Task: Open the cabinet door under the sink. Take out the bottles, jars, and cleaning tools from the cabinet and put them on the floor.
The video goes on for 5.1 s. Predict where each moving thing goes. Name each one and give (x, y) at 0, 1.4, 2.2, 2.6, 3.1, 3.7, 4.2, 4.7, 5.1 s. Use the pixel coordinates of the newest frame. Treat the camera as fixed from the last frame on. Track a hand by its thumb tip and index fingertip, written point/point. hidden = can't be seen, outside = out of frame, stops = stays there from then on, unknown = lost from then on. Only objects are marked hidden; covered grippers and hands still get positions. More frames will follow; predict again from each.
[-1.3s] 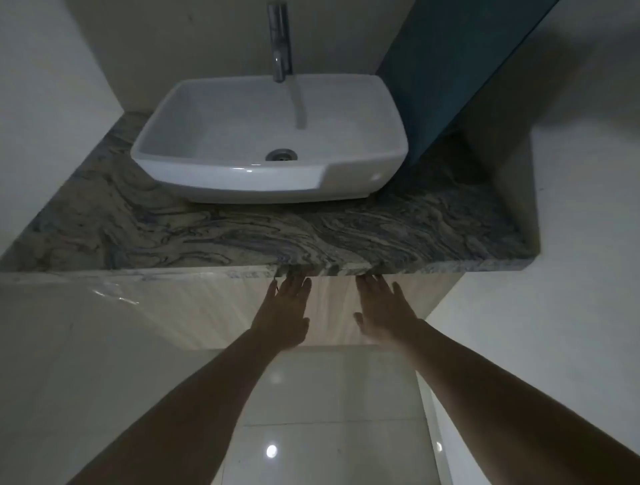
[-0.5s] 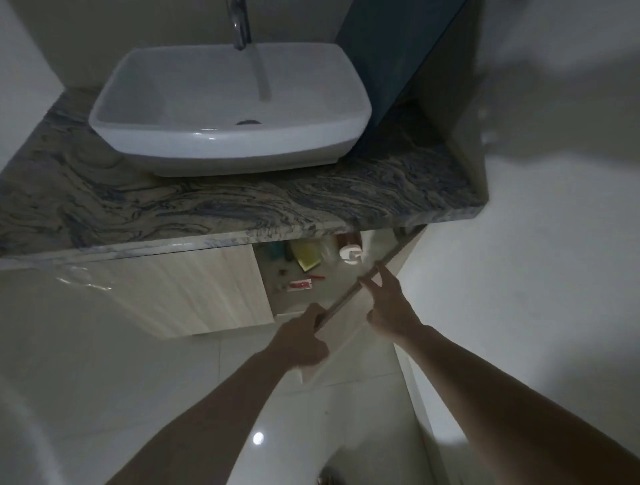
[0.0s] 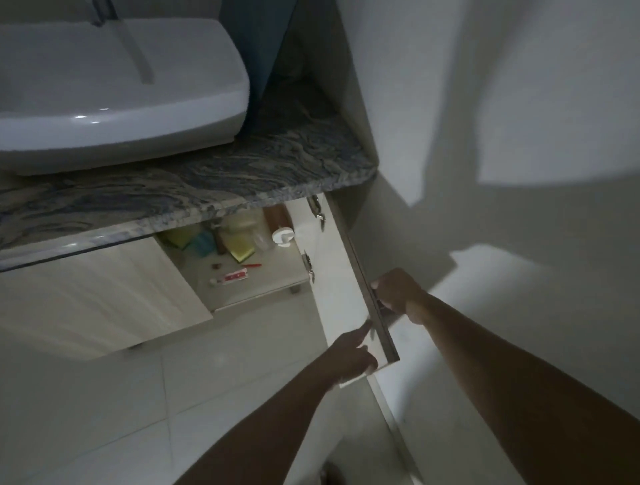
light wood cabinet door: (340, 290) (349, 246) stops
light wood cabinet door: (100, 298) (94, 303) (18, 391) outside outside outside outside hidden hidden
left hand: (372, 372)/(371, 321) (70, 301)/(62, 254) outside outside outside (131, 319)/(119, 296) (222, 287)/(214, 269) (264, 258)/(260, 244) (274, 242)/(273, 232)
right hand: (379, 292)/(373, 290) (127, 275)/(107, 238) outside outside outside (210, 282)/(215, 260) (264, 265)/(272, 249) (289, 247)/(291, 236) (285, 238)/(286, 228)

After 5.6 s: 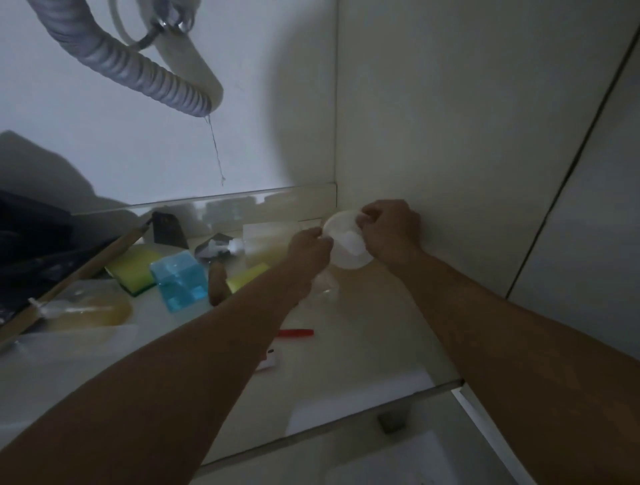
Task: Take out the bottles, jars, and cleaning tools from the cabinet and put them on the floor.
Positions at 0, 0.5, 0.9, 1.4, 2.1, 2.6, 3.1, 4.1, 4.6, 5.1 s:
large amber pump bottle: (350, 255) (360, 257) (413, 342) outside outside stops
blue soap pump bottle: (180, 280) (180, 280) (180, 280) (180, 280) (180, 280) (180, 280) (178, 293) (200, 247) (236, 364) (218, 384)
cream soap pump bottle: (268, 241) (268, 241) (268, 241) (268, 241) (268, 241) (268, 241) (259, 239) (294, 203) (324, 269) (312, 296)
left hand: (327, 244)/(335, 236) (342, 239)/(347, 215) (382, 317)/(357, 276) outside outside (220, 284)/(217, 285) (204, 287)/(189, 254) (197, 274)/(198, 213) (231, 383)/(240, 317) (236, 382)/(199, 318)
right hand: (358, 217)/(362, 212) (376, 212)/(383, 210) (449, 282)/(458, 278) outside/(473, 455) (473, 432)/(451, 422) (311, 279)/(305, 272) (260, 248)/(263, 217) (278, 212)/(305, 159) (306, 284)/(346, 229) (305, 332)/(344, 274)

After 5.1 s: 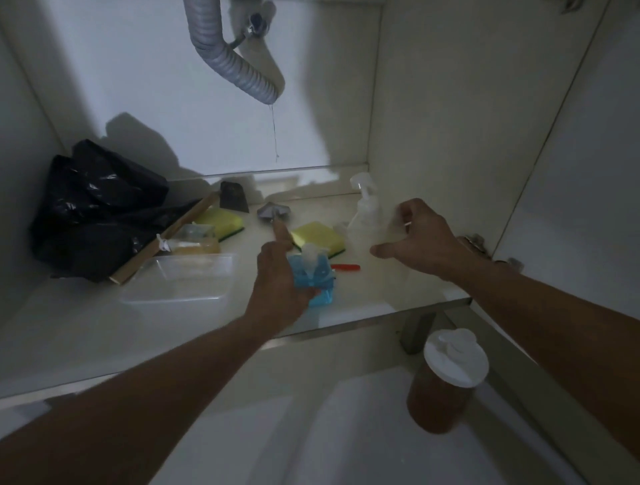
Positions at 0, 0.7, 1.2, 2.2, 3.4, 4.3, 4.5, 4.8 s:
blue soap pump bottle: (313, 278) (328, 348) (345, 429) (351, 429) stops
cream soap pump bottle: (372, 228) (397, 365) (388, 415) (393, 399) stops
yellow sponge with green pad: (220, 223) (220, 223) (220, 223) (220, 223) (238, 226) (276, 219) (277, 255) (261, 353)
yellow sponge with green pad: (319, 238) (319, 238) (319, 238) (319, 238) (319, 245) (329, 229) (337, 249) (334, 320)
left hand: (318, 285)/(294, 242) (331, 373)/(320, 317) (348, 459)/(334, 405) (344, 338)/(339, 317) (248, 238)/(226, 222) (278, 244)/(271, 191) (277, 284)/(279, 212) (260, 395)/(266, 299)
right hand: (369, 248)/(393, 215) (412, 382)/(393, 331) (399, 429)/(386, 377) (418, 344)/(415, 336) (298, 249)/(312, 227) (304, 228)/(322, 209) (311, 248)/(325, 221) (297, 331)/(312, 284)

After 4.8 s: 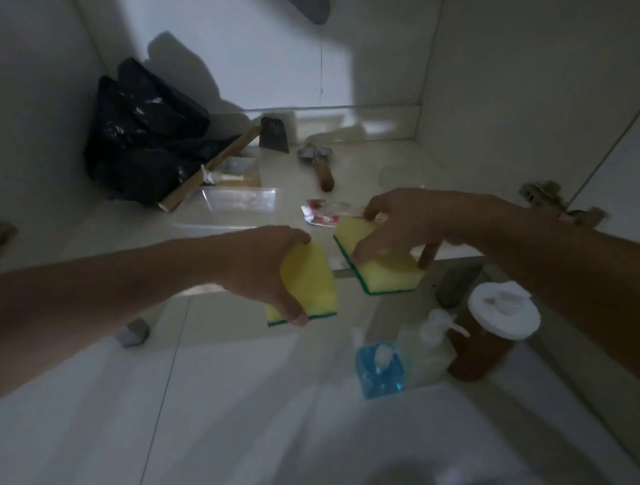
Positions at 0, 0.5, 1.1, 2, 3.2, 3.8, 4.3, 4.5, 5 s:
yellow sponge with green pad: (305, 285) (280, 390) (288, 396) (276, 384) stops
yellow sponge with green pad: (380, 260) (333, 381) (327, 387) (325, 369) stops
small yellow soap pump bottle: (235, 173) (235, 173) (235, 173) (235, 173) (284, 156) (370, 279) (394, 434) (391, 437) (383, 431)
small clear pump bottle: (402, 179) (402, 179) (402, 179) hidden (397, 183) (479, 229) (456, 411) (443, 407) (415, 411)
left hand: (309, 318)/(314, 232) (273, 433)/(281, 347) (284, 437)/(288, 345) (195, 140)/(196, 138) (286, 163)/(291, 127) (389, 290)/(399, 235) (398, 457)/(388, 394) (394, 450)/(386, 400) (390, 451)/(374, 385)
right hand: (349, 262)/(362, 220) (309, 390)/(326, 341) (302, 379)/(325, 345) (308, 158)/(308, 166) (384, 189)/(391, 170) (484, 261)/(461, 219) (465, 446)/(436, 387) (449, 442)/(426, 384) (424, 440)/(404, 392)

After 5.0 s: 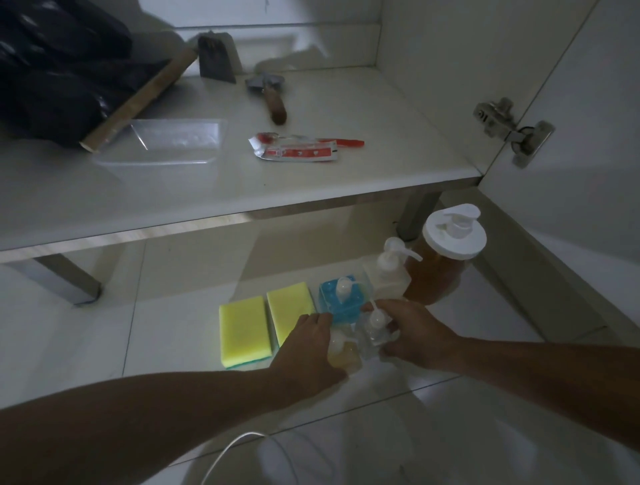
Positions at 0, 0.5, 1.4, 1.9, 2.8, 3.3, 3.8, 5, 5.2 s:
yellow sponge with green pad: (245, 331) (245, 331) (240, 328) (192, 346) (172, 352) stops
yellow sponge with green pad: (291, 310) (291, 310) (276, 292) (239, 315) (232, 331) stops
small yellow soap pump bottle: (344, 352) (306, 347) (279, 341) stops
small clear pump bottle: (373, 332) (336, 343) (306, 321) stops
long wooden-handled hoe: (143, 97) (143, 97) (143, 97) (143, 97) (143, 97) (144, 81) (151, 72) outside outside
wooden-handled trowel: (271, 97) (271, 97) (271, 97) (271, 97) (271, 97) (267, 98) (279, 103) (59, 123) outside
left hand: (350, 368)/(335, 315) (304, 359)/(295, 317) (246, 354)/(237, 290) (187, 376)/(199, 306) (127, 209)/(135, 204) (144, 80)/(152, 79) (152, 80)/(153, 68) outside outside
right hand: (381, 356)/(363, 318) (336, 367)/(321, 327) (289, 271)/(284, 273) (244, 319)/(235, 297) (198, 193)/(194, 177) (244, 89)/(251, 86) (262, 100)/(268, 87) (29, 147)/(31, 113) outside

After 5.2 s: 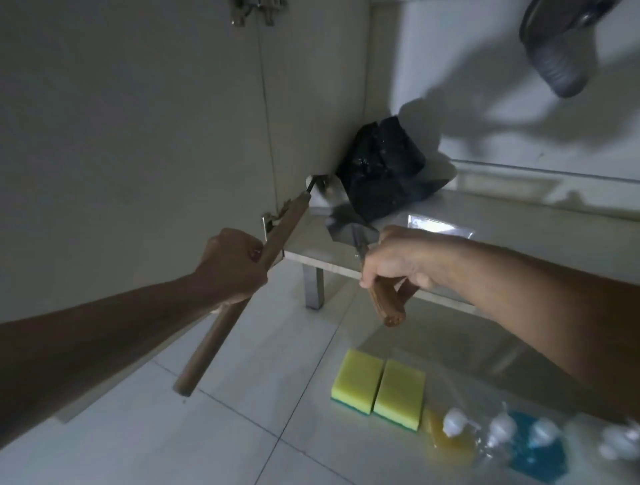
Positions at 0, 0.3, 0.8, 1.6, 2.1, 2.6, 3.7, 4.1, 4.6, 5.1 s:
long wooden-handled hoe: (250, 280) (212, 376) (232, 374) (245, 368) (342, 317) stops
wooden-handled trowel: (370, 268) (314, 366) (300, 369) (305, 367) (342, 390) stops
red and white toothpaste tube: (534, 275) (534, 275) (534, 275) (534, 275) (534, 275) (550, 282) (526, 305) (519, 399) outside outside
red toothbrush: (558, 275) (558, 275) (558, 275) (558, 275) (567, 279) (576, 283) (588, 309) (616, 448) outside outside
left hand: (256, 275)/(263, 267) (218, 364)/(233, 348) (238, 370)/(244, 357) (267, 359)/(270, 333) (420, 250)/(418, 241) (518, 275)/(509, 258) (532, 287)/(515, 275) (516, 376)/(514, 365) outside outside
right hand: (362, 286)/(366, 273) (303, 393)/(312, 379) (275, 391)/(295, 381) (303, 381)/(313, 373) (493, 262)/(492, 260) (570, 267)/(571, 276) (579, 308)/(591, 311) (602, 444)/(613, 446) outside outside

